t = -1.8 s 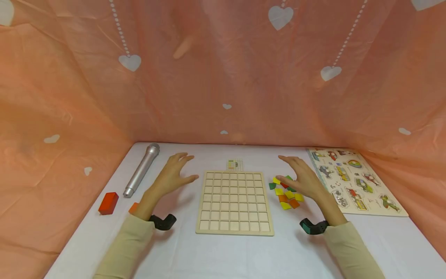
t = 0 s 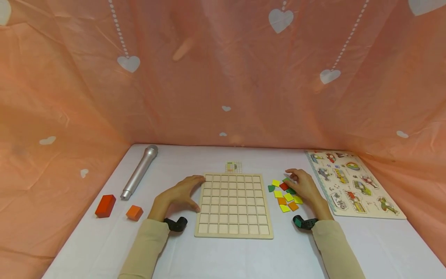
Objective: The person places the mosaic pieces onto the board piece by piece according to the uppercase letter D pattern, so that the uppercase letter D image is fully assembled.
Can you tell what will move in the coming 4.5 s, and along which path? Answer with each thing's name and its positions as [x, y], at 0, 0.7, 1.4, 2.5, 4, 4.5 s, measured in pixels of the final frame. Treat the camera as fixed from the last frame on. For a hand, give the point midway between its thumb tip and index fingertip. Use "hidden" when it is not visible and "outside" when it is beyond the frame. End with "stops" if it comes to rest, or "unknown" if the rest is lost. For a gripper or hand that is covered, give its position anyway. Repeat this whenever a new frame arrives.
light green square tile: [288, 181] [291, 179] [255, 167] [216, 184] stops
right hand: [283, 177] [284, 179] [250, 167] [211, 183] [280, 175] [290, 183]

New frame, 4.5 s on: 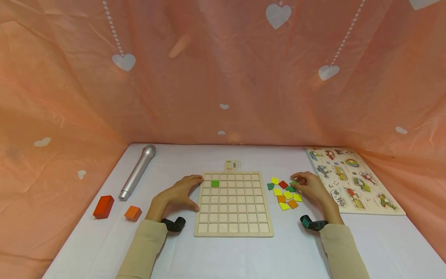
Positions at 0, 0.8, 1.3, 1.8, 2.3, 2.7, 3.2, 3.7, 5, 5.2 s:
light green square tile: [293, 184] [289, 178] [251, 173] [227, 180] [224, 183] stops
right hand: [289, 181] [284, 177] [247, 174] [222, 181] [221, 183] [219, 185] [219, 184] [239, 173] [272, 182] [272, 181]

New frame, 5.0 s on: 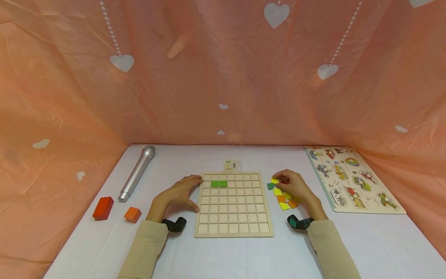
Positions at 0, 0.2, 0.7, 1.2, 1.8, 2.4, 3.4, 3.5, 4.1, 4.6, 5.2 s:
yellow mosaic tile: [275, 181] [274, 181] [256, 172] [235, 177] [231, 184] stops
dark green quarter-circle tile: [270, 186] [270, 186] [270, 186] [270, 186] [270, 186] [270, 186] [270, 186] [270, 186] [271, 184] [269, 181] [241, 184]
right hand: [272, 182] [272, 181] [252, 173] [233, 178] [229, 185] [232, 181] [272, 182] [270, 184] [267, 182] [264, 181] [236, 185]

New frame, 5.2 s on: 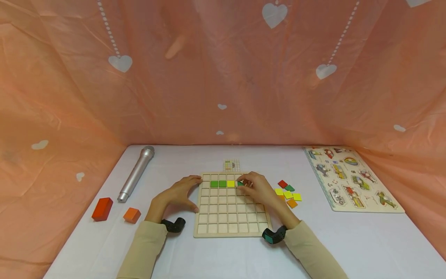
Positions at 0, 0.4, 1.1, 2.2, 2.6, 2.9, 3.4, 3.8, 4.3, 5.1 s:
red square tile: [282, 184] [282, 184] [282, 184] [282, 184] [281, 183] [277, 178] [249, 184] [240, 198] stops
right hand: [235, 185] [233, 191] [238, 187] [277, 183] [277, 182] [272, 181] [244, 186] [236, 200] [237, 202] [244, 193]

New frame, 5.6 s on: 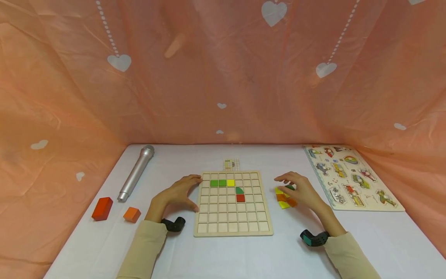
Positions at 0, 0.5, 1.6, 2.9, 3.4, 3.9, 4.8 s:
dark green quarter-circle tile: [290, 187] [290, 187] [284, 184] [242, 206] stops
right hand: [275, 185] [287, 184] [279, 186] [236, 208] [237, 207] [251, 195] [279, 207]

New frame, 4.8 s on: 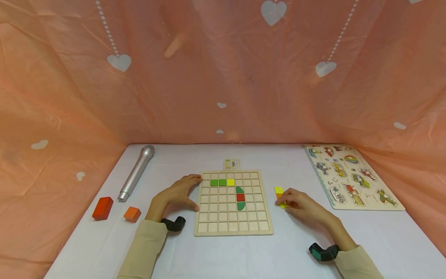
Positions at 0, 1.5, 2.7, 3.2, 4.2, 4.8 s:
yellow quarter-circle tile: [284, 205] [267, 202] [232, 216] stops
right hand: [279, 207] [262, 205] [229, 217] [234, 203] [274, 179] [274, 195]

